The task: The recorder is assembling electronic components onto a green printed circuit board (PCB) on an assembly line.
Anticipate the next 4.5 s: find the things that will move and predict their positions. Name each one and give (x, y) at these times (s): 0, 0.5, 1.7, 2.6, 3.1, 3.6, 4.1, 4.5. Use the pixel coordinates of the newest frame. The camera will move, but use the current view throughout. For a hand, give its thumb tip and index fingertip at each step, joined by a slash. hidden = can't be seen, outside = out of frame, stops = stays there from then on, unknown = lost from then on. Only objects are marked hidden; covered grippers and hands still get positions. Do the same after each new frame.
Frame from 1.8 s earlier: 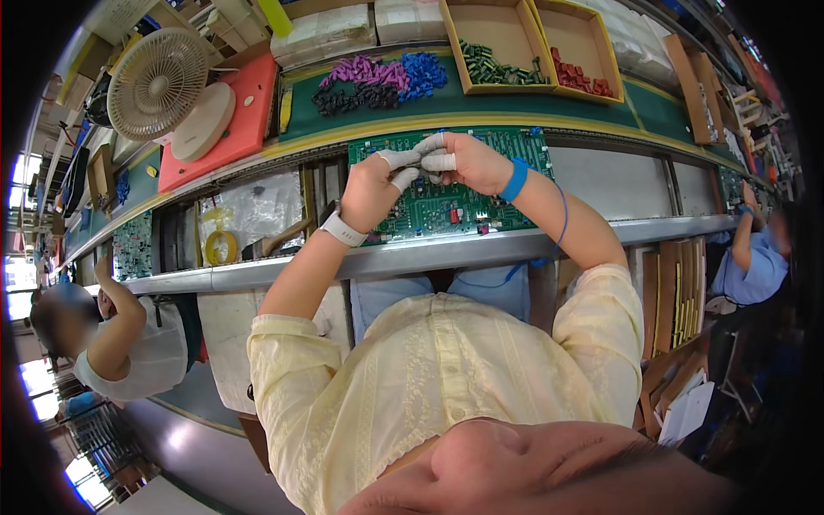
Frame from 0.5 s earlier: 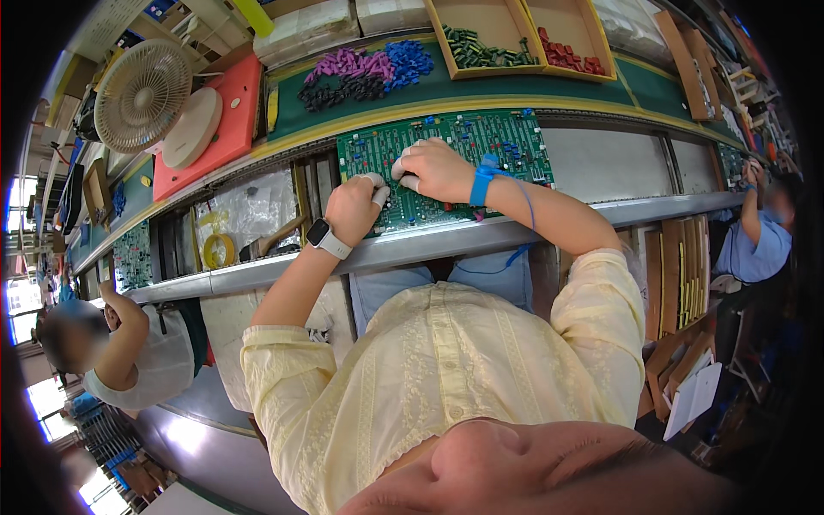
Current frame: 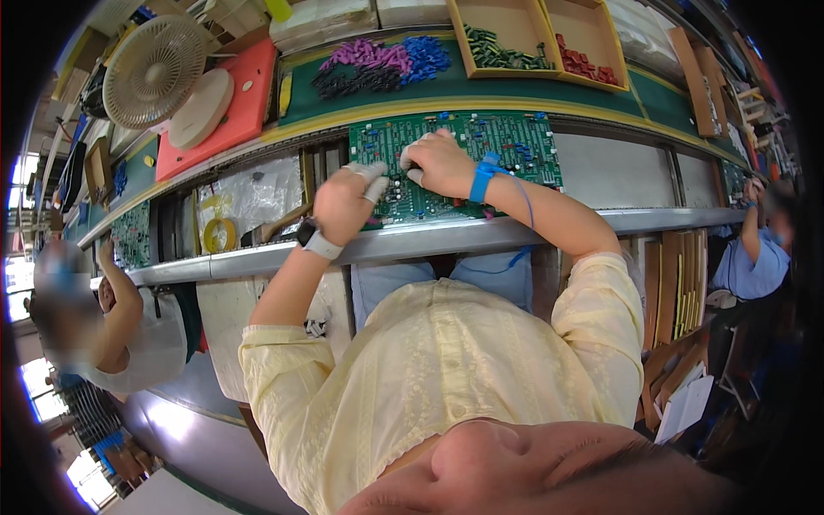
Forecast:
small gray connector: hidden hidden (298, 224) (361, 214) (363, 213) (369, 213) (372, 209) (375, 206)
gray and black connector: hidden hidden hidden (602, 295) (599, 247) (458, 182) (439, 184) (438, 182)
left hand: (383, 184)/(381, 167) (256, 301)/(252, 299) (297, 233)/(295, 216) (362, 217)/(363, 207) (361, 218)/(363, 208) (357, 214)/(367, 211) (370, 214)/(371, 208) (371, 215)/(373, 208)
right hand: (414, 174)/(410, 170) (418, 171)/(413, 167) (580, 301)/(590, 296) (591, 303)/(593, 299) (605, 256)/(604, 232) (461, 194)/(451, 170) (445, 194)/(433, 175) (448, 194)/(434, 176)

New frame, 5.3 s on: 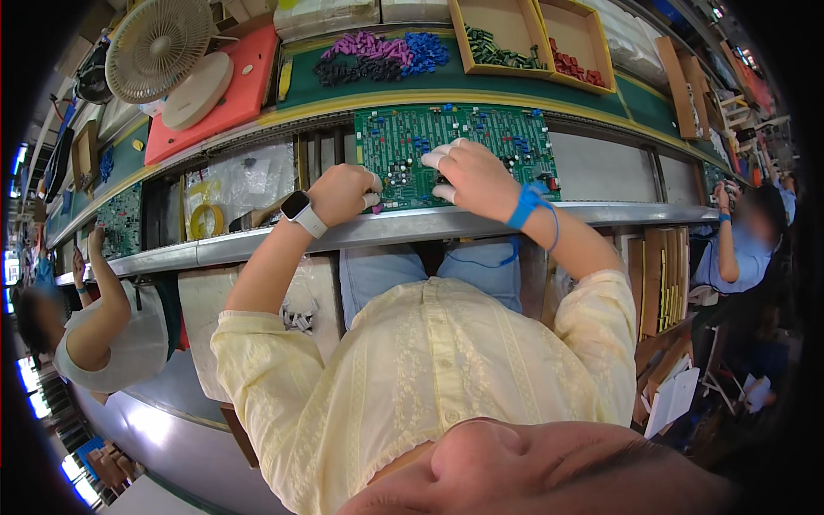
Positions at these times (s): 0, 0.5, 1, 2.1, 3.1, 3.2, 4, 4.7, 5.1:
green circuit board: (506, 153) (583, 159) (664, 174) (681, 170) stops
green circuit board: (404, 157) (504, 153) (630, 166) (652, 166) stops
green circuit board: (126, 220) (126, 220) (174, 199) (272, 178) (422, 161) stops
green circuit board: hidden (133, 217) (133, 217) (201, 196) (324, 159) stops
small blue component: hidden hidden hidden hidden (409, 82) (408, 83) (410, 123) (408, 141) (409, 144)
left hand: (372, 199)/(375, 192) (489, 194)/(490, 185) (230, 152)/(222, 142) (232, 219)/(204, 204) (406, 88)/(402, 82) (406, 85)/(401, 79) (410, 127)/(414, 115) (412, 146)/(413, 142) (413, 149)/(413, 145)
right hand: (437, 189)/(428, 168) (458, 236)/(468, 217) (610, 187)/(616, 184) (432, 66)/(426, 56) (428, 92)/(430, 87) (428, 92)/(429, 88) (431, 146)/(425, 141) (447, 86)/(444, 84) (447, 88)/(439, 80)

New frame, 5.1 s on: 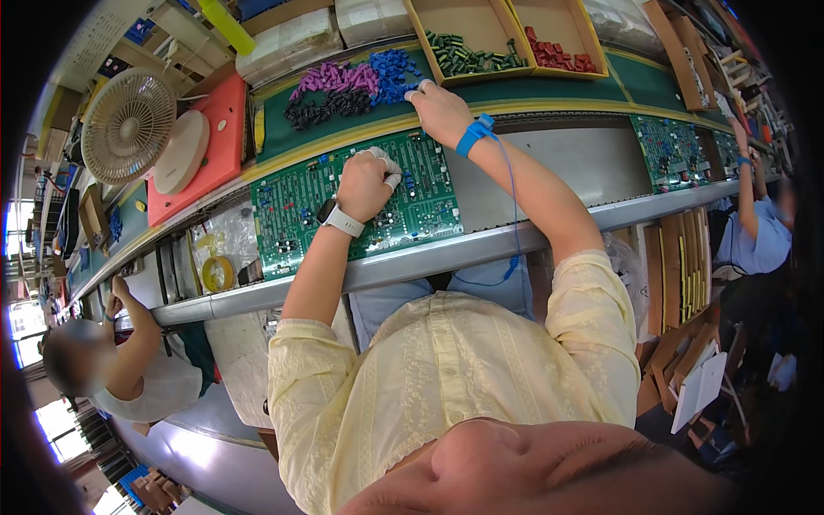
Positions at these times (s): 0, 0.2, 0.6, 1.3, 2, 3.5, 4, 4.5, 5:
small blue component: (409, 93) (409, 114) (414, 127) (396, 158) (394, 164) (406, 177) stops
small black component: hidden hidden hidden (300, 122) (378, 188) hidden hidden hidden hidden
small red component: hidden hidden hidden hidden hidden (550, 50) (462, 212) (453, 216) (451, 216)
small purple component: hidden hidden hidden hidden hidden hidden hidden (294, 87) (333, 169)
left hand: (395, 178)/(395, 174) (395, 177)/(394, 173) (395, 178)/(395, 174) (305, 124)/(299, 115) (376, 192)/(380, 182) (323, 110)/(324, 104) (296, 91)/(297, 86) (296, 92)/(293, 84) (341, 173)/(335, 168)
right hand: (422, 106)/(412, 98) (416, 120)/(410, 114) (418, 133)/(416, 127) (403, 162)/(396, 157) (405, 166)/(393, 159) (553, 50)/(549, 45) (469, 218)/(459, 207) (463, 219)/(457, 214) (458, 221)/(451, 212)

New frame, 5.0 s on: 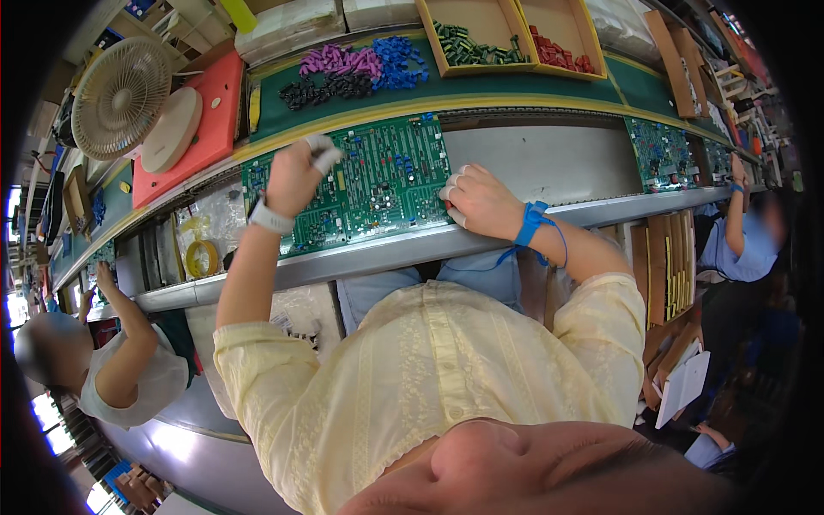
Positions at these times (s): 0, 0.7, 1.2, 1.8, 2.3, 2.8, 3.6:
small purple component: (330, 151) (361, 230) (362, 231) (372, 230) stops
small green capacitor: hidden (476, 53) (477, 49) (391, 171) (396, 162) (402, 165) (409, 168)
left hand: (337, 156)/(331, 151) (354, 233)/(359, 227) (353, 237)/(360, 231) (382, 192)/(378, 163) (374, 195)/(381, 181) (377, 196)/(384, 187) (234, 311)/(229, 307)
right hand: (454, 209)/(447, 200) (478, 55)/(480, 44) (479, 46)/(480, 40) (398, 164)/(388, 165) (406, 168)/(396, 156) (408, 170)/(404, 157) (415, 173)/(407, 168)

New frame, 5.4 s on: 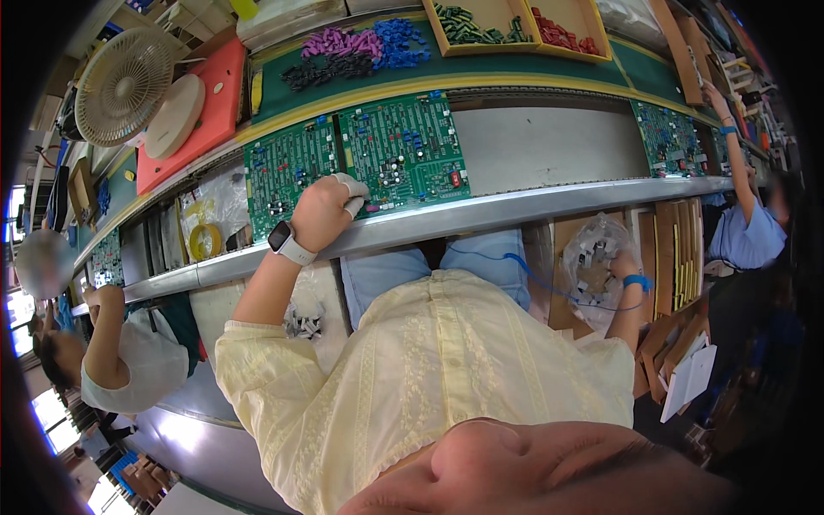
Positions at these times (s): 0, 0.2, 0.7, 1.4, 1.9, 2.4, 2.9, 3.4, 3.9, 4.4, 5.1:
green circuit board: (406, 151) (406, 151) (406, 151) (448, 146) (456, 144) stops
green circuit board: (291, 174) (291, 174) (291, 174) (335, 166) (347, 166) (347, 166) (347, 166) (350, 161) stops
small gray connector: (359, 198) (364, 198) (428, 184) stops
gray and black connector: hidden hidden hidden (607, 267) (518, 165) (488, 156) (484, 158) (490, 142) (489, 158) stops
small blue component: hidden hidden hidden hidden (384, 61) (387, 57) (372, 100) (344, 167) (335, 173) (335, 177) (344, 149)
left hand: (358, 201)/(363, 193) (360, 206)/(365, 200) (320, 195)/(313, 160) (299, 191)/(277, 172) (386, 71)/(383, 61) (384, 66)/(386, 59) (372, 101)/(375, 92) (342, 174)/(348, 163) (335, 178)/(339, 167) (334, 181)/(337, 173) (343, 155)/(347, 147)
right hand: (604, 258)/(612, 256) (578, 271)/(590, 267) (580, 264)/(588, 258) (602, 266)/(599, 259) (532, 168)/(524, 152) (495, 167)/(483, 147) (493, 169)/(479, 149) (501, 157)/(488, 136) (495, 172)/(483, 154) (455, 112)/(446, 90) (419, 69)/(415, 66)

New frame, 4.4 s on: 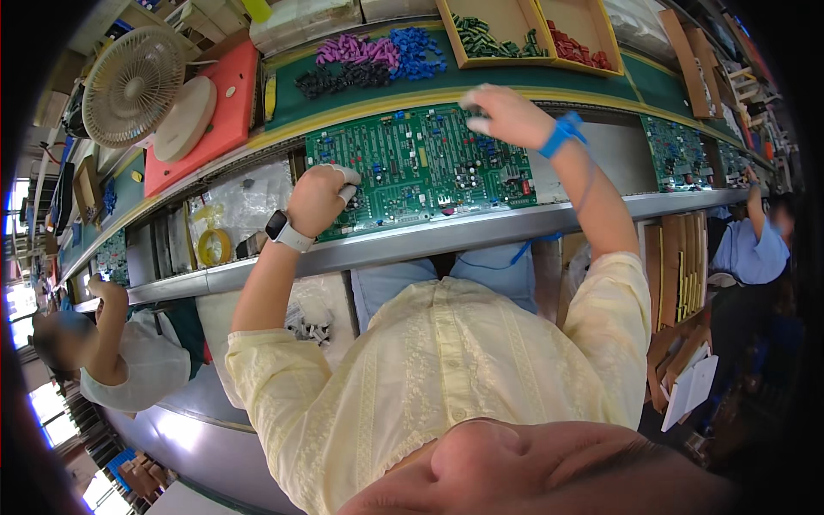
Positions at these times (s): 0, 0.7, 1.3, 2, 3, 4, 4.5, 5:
small blue component: (353, 185) (362, 157) (366, 160) (365, 159) (378, 156) hidden hidden hidden
small blue component: hidden (430, 76) (421, 91) (417, 117) (411, 137) (394, 147) stops
small blue component: hidden hidden hidden hidden hidden (408, 73) (387, 93) (377, 141)
left hand: (351, 189)/(355, 181) (361, 163)/(364, 155) (362, 163)/(368, 160) (360, 162)/(366, 157) (381, 161)/(383, 154) (406, 80)/(406, 75) (385, 96)/(383, 89) (373, 147)/(378, 141)
right hand: (474, 125)/(466, 102) (438, 79)/(434, 75) (426, 94)/(423, 89) (424, 120)/(418, 114) (423, 143)/(420, 143) (403, 150)/(394, 146) (397, 153)/(392, 151) (397, 157)/(393, 152)

